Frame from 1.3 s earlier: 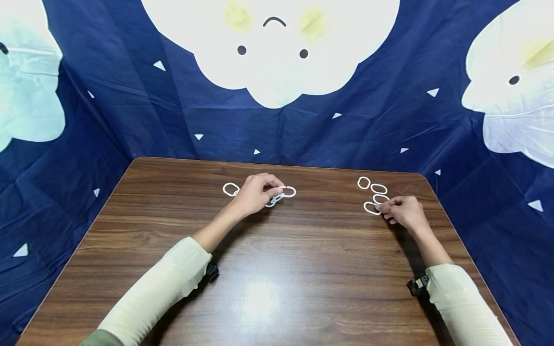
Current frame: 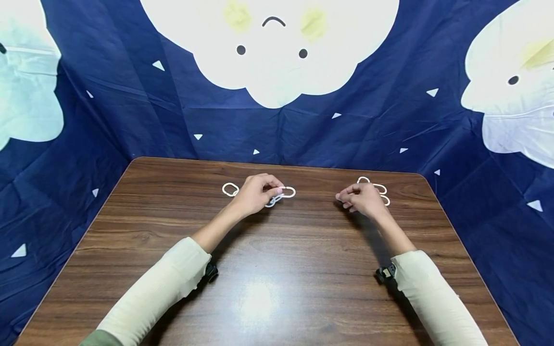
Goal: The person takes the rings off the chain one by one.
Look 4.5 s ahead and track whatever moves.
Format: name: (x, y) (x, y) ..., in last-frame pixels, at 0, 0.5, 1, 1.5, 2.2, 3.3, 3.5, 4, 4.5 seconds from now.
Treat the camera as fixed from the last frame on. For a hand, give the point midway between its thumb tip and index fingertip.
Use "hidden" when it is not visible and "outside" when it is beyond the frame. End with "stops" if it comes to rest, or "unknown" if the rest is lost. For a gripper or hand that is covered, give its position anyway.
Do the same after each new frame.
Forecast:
left hand: (275, 190) (276, 190) (277, 191) (277, 191) (279, 191) (276, 194) (274, 196) (274, 202) (272, 198)
right hand: (332, 197) (317, 195) (303, 195) (290, 197) (284, 199) (283, 199) (283, 199) (285, 198) (287, 195)

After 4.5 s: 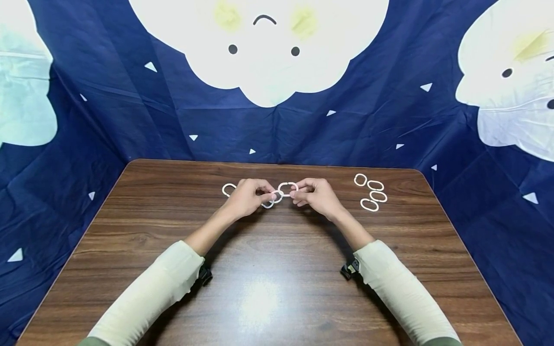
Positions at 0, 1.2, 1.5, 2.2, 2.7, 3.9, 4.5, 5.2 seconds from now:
white plastic ring: (287, 188) (287, 200) (286, 203) (289, 204) (298, 205) (330, 203) (343, 199) (355, 192)
right hand: (283, 194) (283, 199) (282, 201) (285, 203) (296, 204) (327, 202) (341, 197) (354, 192)

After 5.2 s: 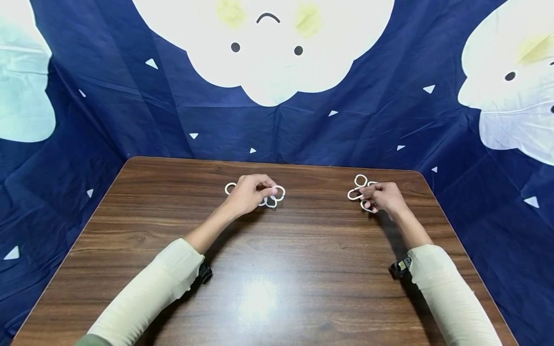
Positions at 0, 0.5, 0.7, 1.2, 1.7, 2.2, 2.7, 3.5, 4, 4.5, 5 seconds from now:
right hand: (354, 193) (361, 193) (360, 194) (360, 194) (357, 193) (336, 192) (319, 192) (299, 193) (290, 192) (284, 192) (282, 192)

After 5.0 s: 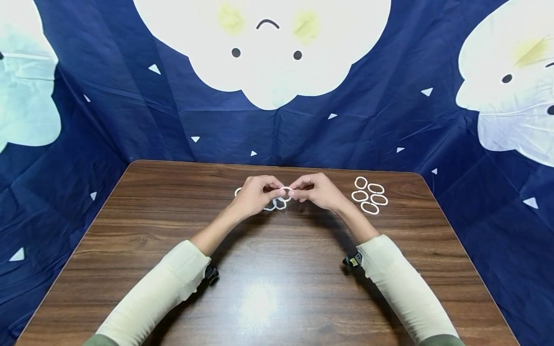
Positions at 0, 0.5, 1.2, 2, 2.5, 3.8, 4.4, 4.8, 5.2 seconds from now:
white plastic ring: (286, 193) (286, 193) (292, 191) stops
right hand: (282, 194) (283, 194) (290, 190) (291, 188) (292, 187) (295, 187) (290, 190) (287, 192) (285, 192)

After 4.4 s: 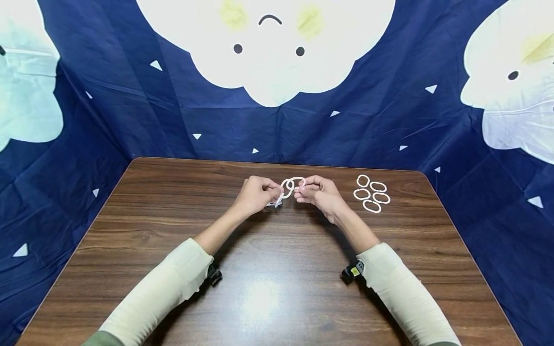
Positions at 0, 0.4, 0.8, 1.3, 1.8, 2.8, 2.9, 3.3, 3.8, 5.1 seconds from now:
white plastic ring: (297, 183) (294, 184) (294, 186) (298, 189) (307, 185) (323, 192) (323, 193) (327, 194) (334, 197) (338, 204)
right hand: (292, 188) (289, 190) (287, 190) (292, 193) (303, 191) (322, 196) (323, 196) (326, 198) (330, 201) (342, 206)

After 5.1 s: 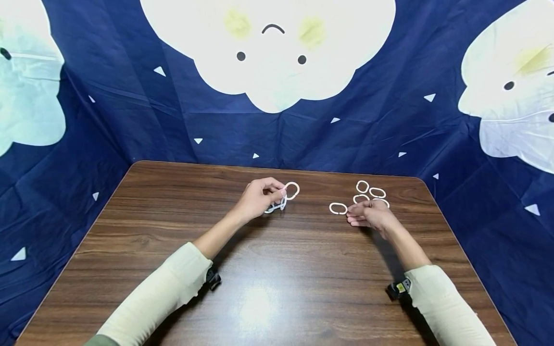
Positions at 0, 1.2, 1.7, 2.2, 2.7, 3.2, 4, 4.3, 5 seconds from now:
left hand: (278, 192) (279, 193) (278, 193) (279, 194) (279, 194) (276, 195) (276, 203) stops
right hand: (342, 211) (309, 197) (294, 192) (289, 191) (288, 190) (289, 190) (290, 189) (291, 190) (294, 192)

